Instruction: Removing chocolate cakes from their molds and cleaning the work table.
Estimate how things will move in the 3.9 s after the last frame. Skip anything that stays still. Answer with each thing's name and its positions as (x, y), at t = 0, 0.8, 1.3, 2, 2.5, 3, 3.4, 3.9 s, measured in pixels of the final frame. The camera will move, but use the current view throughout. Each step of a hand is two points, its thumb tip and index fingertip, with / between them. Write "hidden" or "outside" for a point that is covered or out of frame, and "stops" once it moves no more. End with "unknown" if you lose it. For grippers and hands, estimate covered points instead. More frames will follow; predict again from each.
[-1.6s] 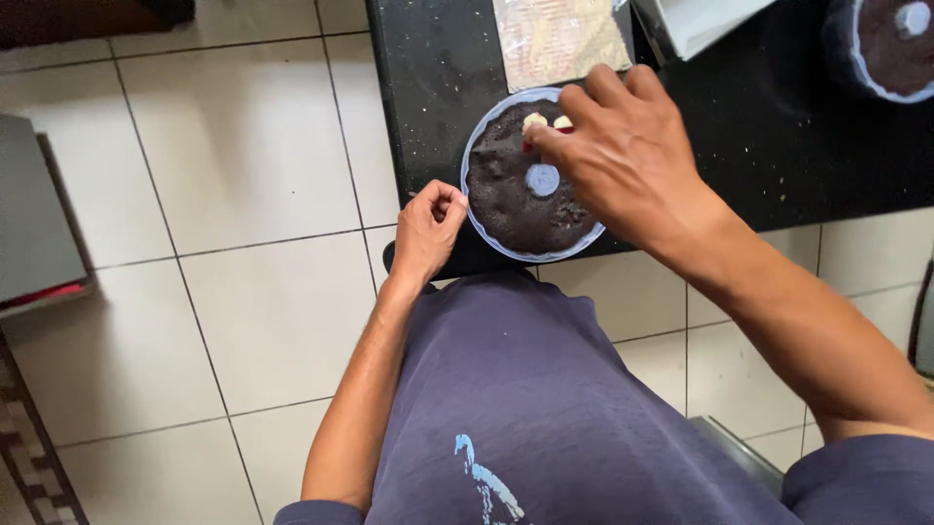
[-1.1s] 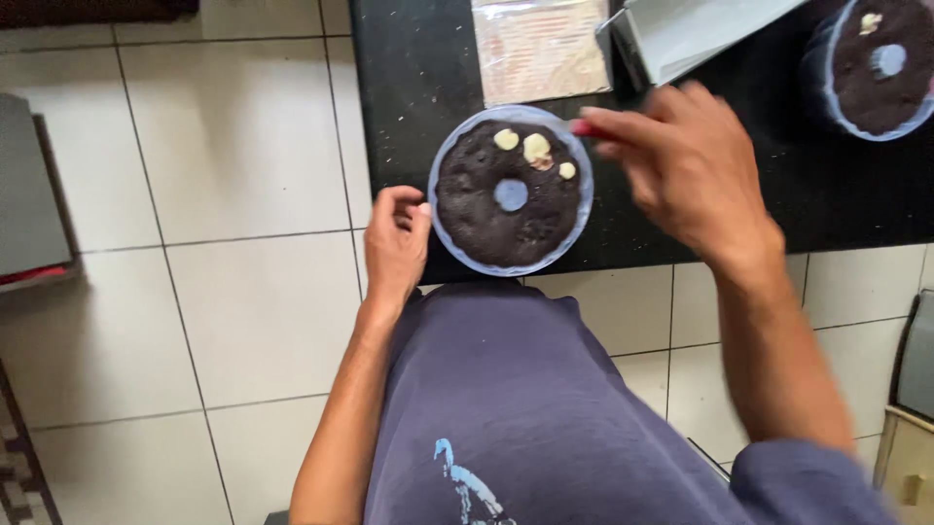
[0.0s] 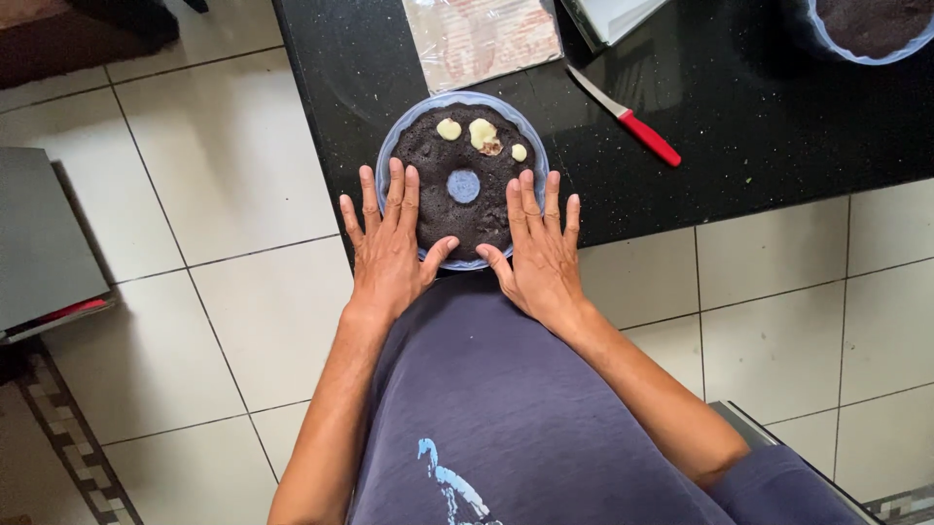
round foil-covered cake board: hidden hidden outside outside (442, 87) (467, 183) stops
left hand: (457, 242)/(407, 168) (427, 183)/(416, 123) (338, 75)/(316, 31) outside (360, 109)/(352, 77) (409, 198)/(363, 164) (402, 192)/(376, 165) (428, 189)/(409, 186)
right hand: (482, 251)/(518, 181) (480, 142)/(459, 94) (490, 13)/outside outside (554, 97)/(575, 34) (526, 172)/(544, 128) (520, 164)/(542, 123) (506, 174)/(517, 152)

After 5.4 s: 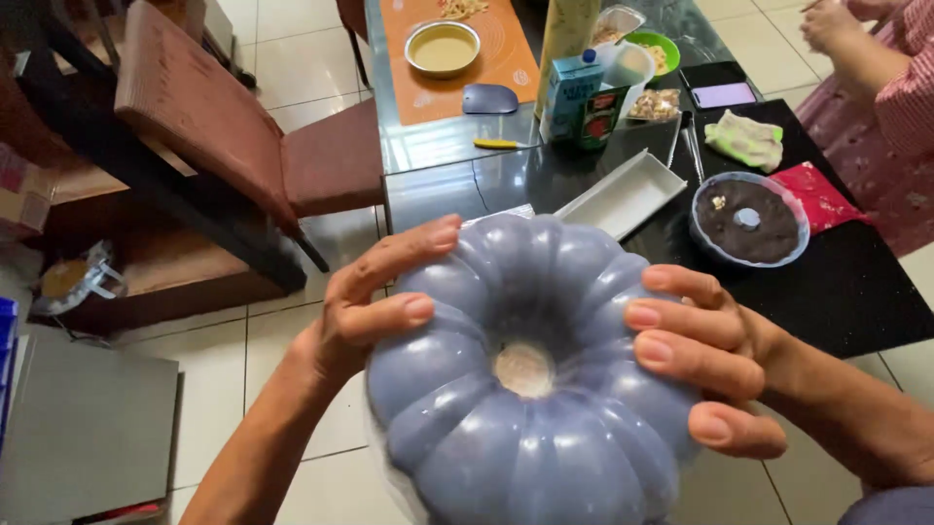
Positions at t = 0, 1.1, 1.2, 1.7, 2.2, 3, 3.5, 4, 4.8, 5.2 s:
translucent blue bundt mold: (531, 372) (463, 400) (462, 389) (467, 383) (470, 383) (470, 381) (466, 377) (580, 327) (558, 404) (859, 353)
round foil-covered cake board: (522, 370) (463, 400) (462, 389) stops
left hand: (426, 306)/(423, 295) (425, 372)/(428, 375) (420, 365)/(428, 375) (417, 364)/(440, 364) (401, 381)/(405, 367) (435, 377)/(423, 371) (427, 376)/(412, 369) (482, 304)/(470, 264) (503, 371)/(507, 329) (434, 315)/(438, 295)
right hand: (658, 398)/(704, 410) (494, 430)/(488, 433) (489, 425)/(483, 433) (516, 415)/(492, 408) (528, 411)/(536, 400) (484, 399)/(524, 390) (485, 397)/(530, 382) (577, 387)/(664, 325) (613, 466)/(617, 439) (871, 417)/(880, 421)

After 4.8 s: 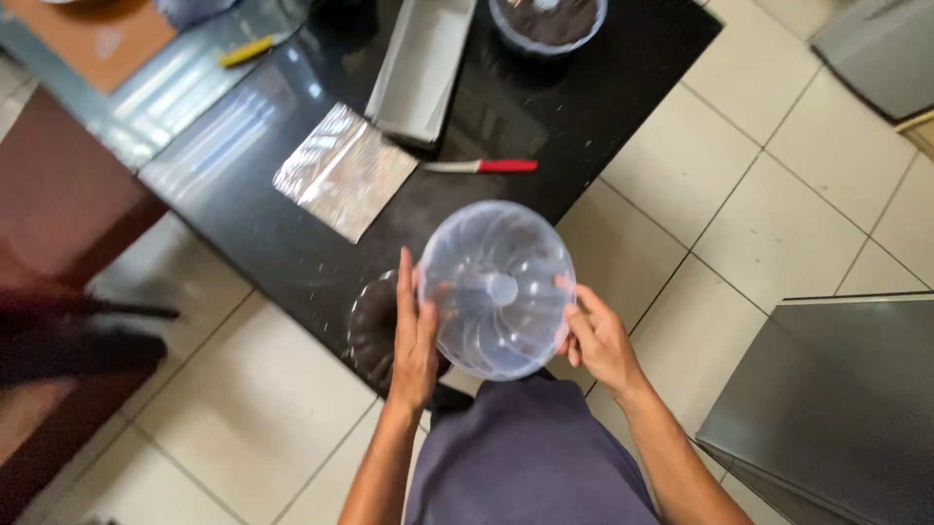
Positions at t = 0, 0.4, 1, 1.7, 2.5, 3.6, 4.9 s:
translucent blue bundt mold: (496, 290) (682, 77) (668, 16) stops
chocolate bundt cake: (379, 332) (379, 332) (379, 332) (405, 327) (404, 319) (212, 167) (208, 143)
round foil-covered cake board: (376, 332) (376, 332) (376, 332) (404, 327) (405, 320) (215, 171) (216, 151)
left hand: (428, 302)/(403, 256) (315, 297)/(304, 271) (344, 413)/(331, 410) (362, 386)/(362, 369) (345, 351)/(361, 332) (167, 208)/(173, 189) (185, 248)/(175, 238)
right hand: (569, 304)/(558, 279) (710, 125)/(716, 124) (652, 103)/(649, 107) (474, 331)/(461, 332) (469, 326)/(458, 315) (280, 169)/(276, 160) (384, 159)/(385, 149)

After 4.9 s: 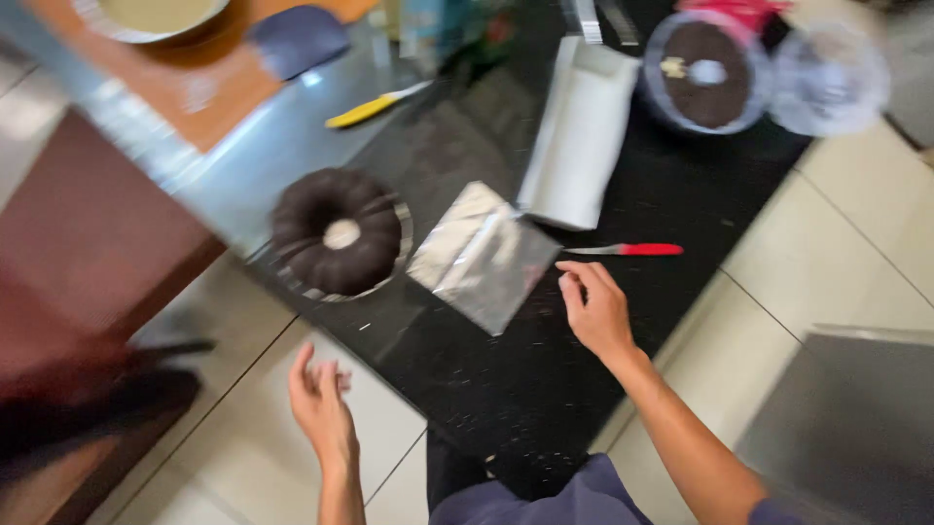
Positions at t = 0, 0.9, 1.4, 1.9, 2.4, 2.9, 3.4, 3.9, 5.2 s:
red-handled knife: (623, 249) (623, 249) (623, 249) (623, 249) (649, 232) (725, 23) (731, 35) (723, 140) (699, 106)
square foil-covered cake board: (483, 257) (491, 276) (680, 267) (605, 266) (555, 346) (581, 322) stops
translucent blue bundt mold: (705, 73) (705, 73) (705, 73) (705, 73) (705, 73) (695, 78) (705, 95) (685, 200) (684, 198)
chocolate bundt cake: (705, 73) (705, 73) (705, 73) (705, 73) (705, 73) (696, 78) (705, 95) (685, 200) (684, 199)
left hand: (331, 364)/(312, 348) (472, 310)/(469, 306) (665, 316)/(631, 290) (596, 293)/(590, 284) (536, 376)/(529, 366) (675, 153)/(664, 152) (678, 143)/(669, 147) (650, 253)/(646, 254) (686, 232)/(661, 213)
right hand: (566, 279)/(562, 264) (570, 320)/(567, 255) (754, 258)/(748, 242) (764, 187)/(753, 182) (691, 223)/(689, 211) (745, 22)/(742, 24) (747, 36)/(746, 35) (744, 139)/(738, 135) (684, 201)/(655, 196)

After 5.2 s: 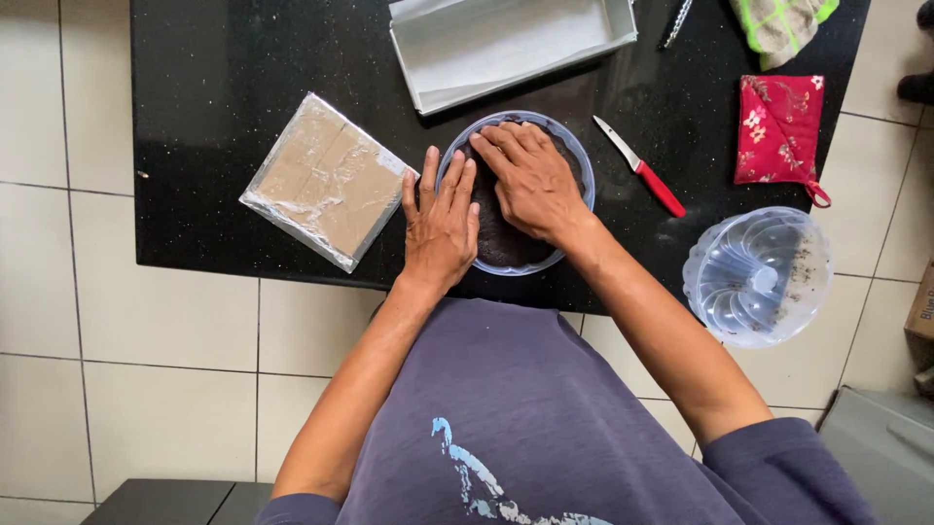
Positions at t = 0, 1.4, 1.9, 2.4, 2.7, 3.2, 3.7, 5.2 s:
left hand: (473, 207)/(468, 159) (493, 243)/(505, 150) (489, 257)/(499, 145) (429, 196)/(419, 165) (439, 208)/(431, 173) (499, 212)/(499, 158) (542, 216)/(579, 188) (288, 226)/(284, 215)
right hand: (500, 178)/(477, 134) (536, 240)/(564, 165) (503, 252)/(546, 164) (469, 240)/(461, 192) (463, 236)/(452, 202) (533, 243)/(548, 205) (538, 257)/(564, 218) (410, 172)/(417, 154)

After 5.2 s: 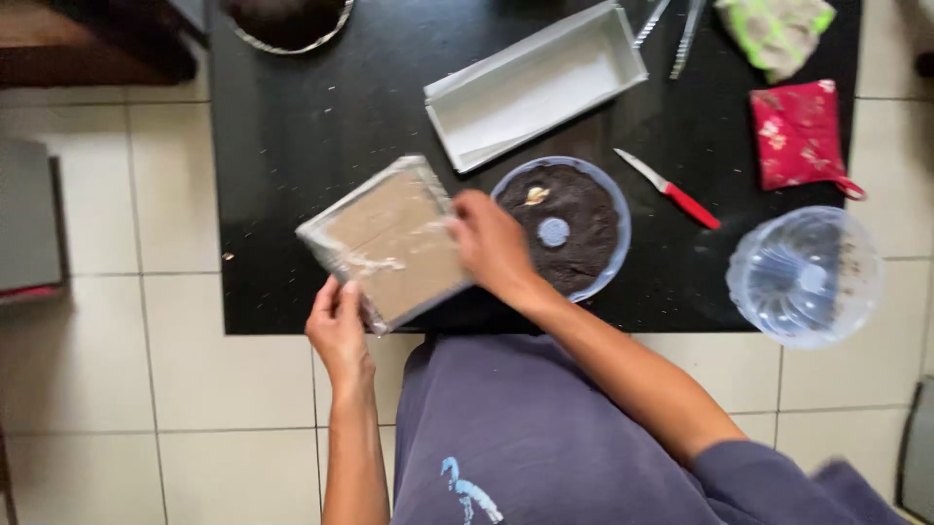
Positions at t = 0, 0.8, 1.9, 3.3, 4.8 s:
square foil-covered cake board: (391, 245) (557, 229) (553, 231) (801, 353) (557, 170)
translucent blue bundt mold: (558, 230) (558, 230) (552, 230) (809, 388) (556, 156)
left hand: (350, 284)/(344, 274) (507, 239)/(485, 219) (541, 242)/(513, 216) (605, 243)/(627, 241) (453, 154)/(481, 122)
right hand: (454, 223)/(458, 207) (616, 238)/(627, 225) (573, 238)/(591, 209) (888, 428)/outside (705, 404)/(876, 372)

